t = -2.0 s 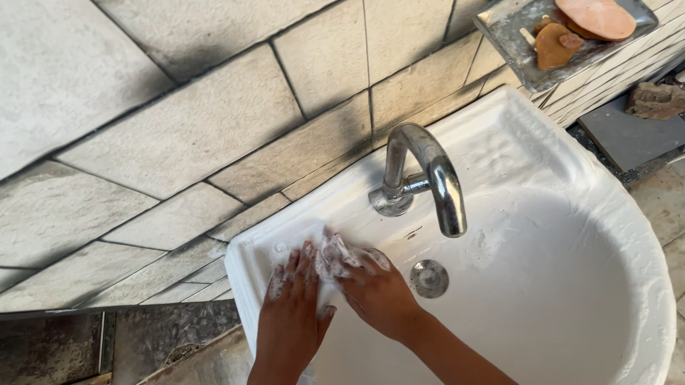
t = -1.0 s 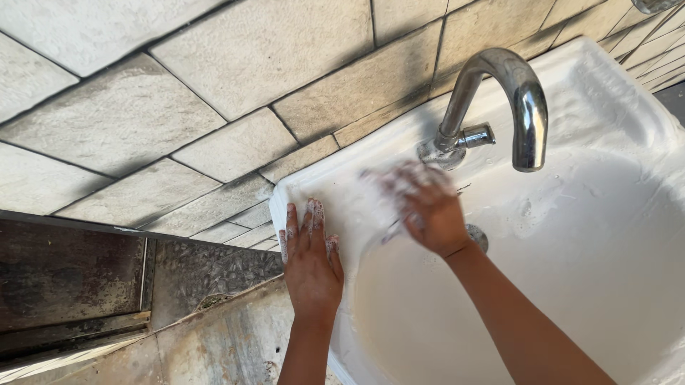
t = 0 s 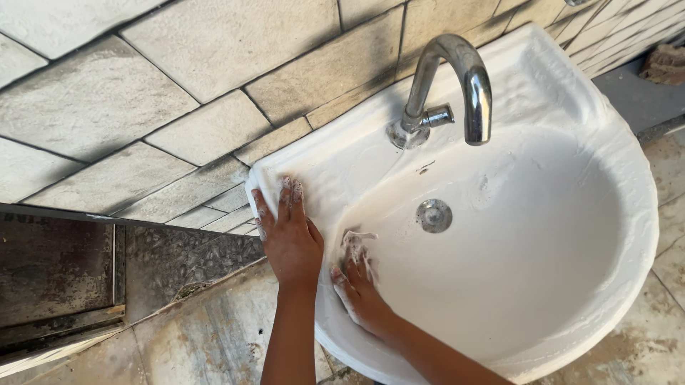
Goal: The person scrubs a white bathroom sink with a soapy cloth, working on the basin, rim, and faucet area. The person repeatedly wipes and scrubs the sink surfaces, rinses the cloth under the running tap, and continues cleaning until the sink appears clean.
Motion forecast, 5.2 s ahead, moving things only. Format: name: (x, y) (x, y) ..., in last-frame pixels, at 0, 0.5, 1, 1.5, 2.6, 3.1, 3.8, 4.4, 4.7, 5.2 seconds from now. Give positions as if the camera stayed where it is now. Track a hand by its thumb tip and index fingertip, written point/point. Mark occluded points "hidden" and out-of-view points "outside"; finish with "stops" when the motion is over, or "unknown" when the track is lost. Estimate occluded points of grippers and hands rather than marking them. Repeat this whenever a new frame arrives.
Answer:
soapy white cloth with purple print: (355, 252) (505, 199) (495, 240) (383, 303) (496, 181) (441, 222) (451, 277) (436, 312) (525, 201) (514, 306)
left hand: (301, 217)/(294, 184) (301, 214)/(300, 191) (302, 216)/(300, 192) (302, 214)/(302, 194) (296, 215)/(291, 193) (289, 208)/(288, 188) (291, 208)/(291, 192) (291, 211)/(289, 195) (289, 207)/(286, 189) (397, 305)/(386, 307)
right hand: (329, 275)/(343, 242) (471, 232)/(493, 199) (484, 277)/(482, 239) (388, 339)/(382, 314) (491, 226)/(484, 192) (437, 265)/(421, 230) (466, 317)/(434, 286) (452, 345)/(426, 328) (526, 249)/(510, 213) (505, 320)/(506, 302)

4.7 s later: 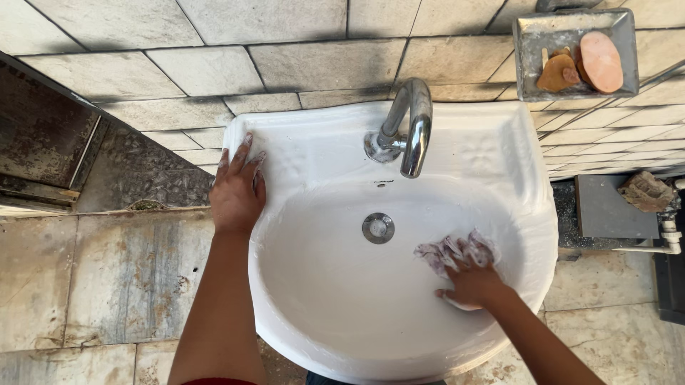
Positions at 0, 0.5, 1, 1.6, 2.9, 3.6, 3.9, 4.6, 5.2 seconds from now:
soapy white cloth with purple print: (454, 255) (403, 332) (404, 350) (444, 337) (415, 369) (401, 369) (407, 355) (403, 361) (422, 383)
left hand: (256, 174)/(261, 159) (310, 293)/(302, 291) outside/(340, 351) outside/(352, 344) (356, 383)/(349, 332) (330, 384)/(322, 317) (328, 366)/(284, 307) (346, 338)/(308, 292) (385, 354)/(365, 315)
right hand: (436, 293)/(439, 259) (389, 340)/(399, 327) (393, 355)/(402, 338) (460, 336)/(450, 323) (519, 353)/(498, 338) (494, 344)/(484, 328) (516, 346)/(504, 330) (485, 354)/(490, 326) (483, 353)/(478, 336)

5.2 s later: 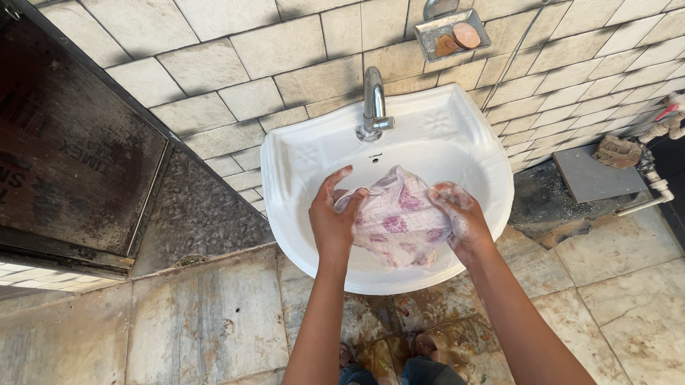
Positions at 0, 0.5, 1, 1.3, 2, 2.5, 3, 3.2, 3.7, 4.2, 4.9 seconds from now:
soapy white cloth with purple print: (398, 219) (394, 225) (406, 224) (393, 188) (401, 191) (396, 208) (386, 277) (419, 276) (418, 273) (405, 272) (391, 272)
left hand: (365, 189)/(349, 170) (316, 195)/(317, 184) (343, 222)/(328, 202) (326, 168)/(305, 147) (366, 196)/(345, 141) (350, 222)/(348, 194) (375, 296)/(373, 254) (393, 297)/(389, 260) (395, 299)/(385, 264) (398, 304)/(383, 260) (328, 249)/(310, 231)
right hand: (432, 193)/(431, 193) (447, 195)/(444, 179) (455, 184)/(454, 167) (459, 169)/(461, 147) (462, 184)/(462, 155) (464, 220)/(455, 206) (388, 292)/(381, 247) (398, 298)/(396, 254) (398, 300)/(392, 257) (393, 259)/(398, 260) (353, 267)/(363, 262)

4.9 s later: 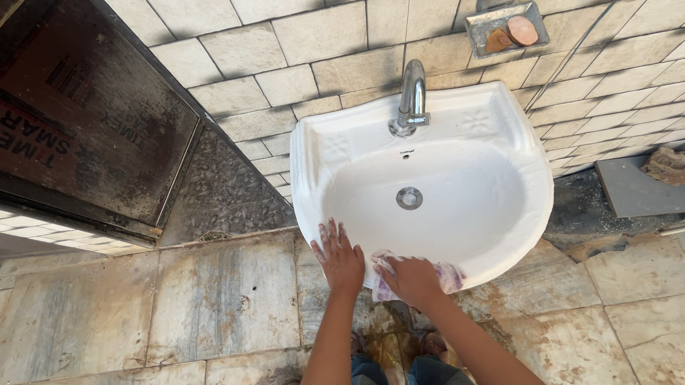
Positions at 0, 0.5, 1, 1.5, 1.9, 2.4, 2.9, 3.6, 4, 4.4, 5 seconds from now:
soapy white cloth with purple print: (417, 278) (486, 256) (480, 259) (482, 262) (438, 270) (494, 251) (403, 278) (423, 280) (488, 268) (407, 282) (527, 209)
left hand: (355, 247)/(338, 226) (353, 245)/(329, 222) (346, 249)/(325, 226) (339, 244)/(320, 218) (335, 241)/(313, 213) (329, 231)/(301, 209) (327, 227)/(315, 197) (371, 261)/(369, 267) (370, 257)/(368, 264) (361, 253)/(361, 258) (469, 302)/(463, 263)
right hand: (379, 268)/(389, 264) (449, 250)/(457, 251) (447, 252)/(455, 247) (445, 254)/(452, 246) (397, 266)/(408, 278) (453, 255)/(466, 257) (375, 303)/(380, 268) (395, 307)/(403, 268) (456, 306)/(455, 261) (379, 307)/(385, 268) (540, 244)/(517, 204)

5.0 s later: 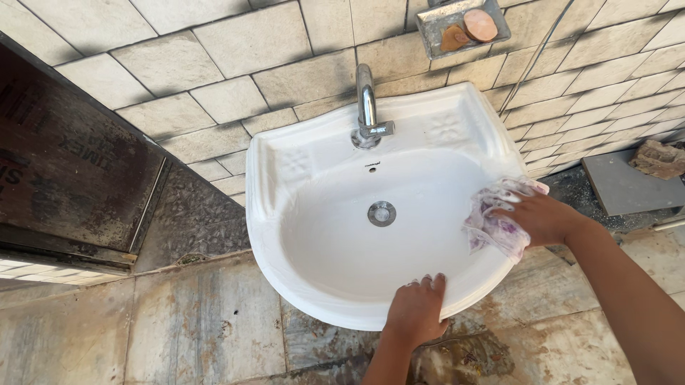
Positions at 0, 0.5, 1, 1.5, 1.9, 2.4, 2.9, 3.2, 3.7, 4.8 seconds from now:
soapy white cloth with purple print: (501, 216) (485, 254) (491, 185) (502, 188) (492, 208) (475, 274) (470, 267) (474, 250) (336, 290) (326, 281)
left hand: (443, 325)/(435, 280) (452, 320)/(437, 281) (456, 318)/(441, 278) (458, 316)/(444, 275) (456, 316)/(445, 268) (465, 319)/(463, 247) (487, 313)/(466, 254) (499, 276)/(476, 233) (348, 331)/(339, 276) (337, 325)/(328, 270)
right hand: (516, 255)/(490, 212) (466, 282)/(459, 266) (485, 206)/(484, 191) (492, 200)/(502, 165) (475, 229)/(477, 209) (506, 237)/(514, 217) (484, 203)/(513, 164) (485, 205)/(512, 163) (485, 202)/(513, 164) (490, 199)/(519, 158)

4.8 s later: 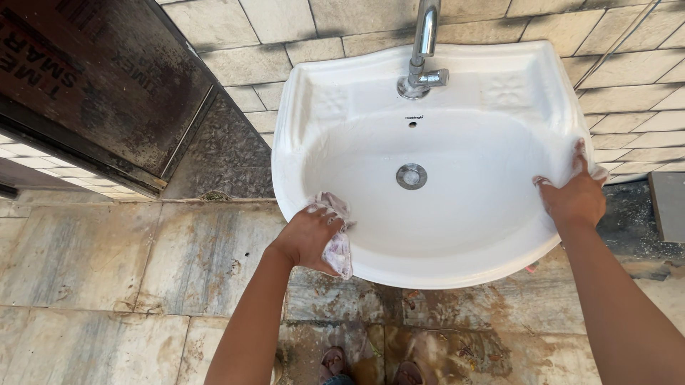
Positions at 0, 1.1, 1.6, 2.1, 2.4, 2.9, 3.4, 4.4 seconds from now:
soapy white cloth with purple print: (334, 233) (298, 188) (358, 218) (411, 242) (365, 227) (501, 184) (412, 214) (409, 248)
left hand: (335, 279)/(339, 222) (315, 215)/(310, 196) (404, 252)/(393, 235) (387, 240)/(381, 226) (293, 178)/(289, 146) (306, 162)/(301, 117) (311, 154)/(309, 112) (311, 176)/(306, 124)
right hand: (536, 184)/(586, 142) (534, 184)/(591, 141) (539, 184)/(602, 140) (540, 175)/(572, 126) (338, 234)/(348, 212) (482, 198)/(488, 175) (396, 234)/(395, 203) (403, 234)/(387, 232)

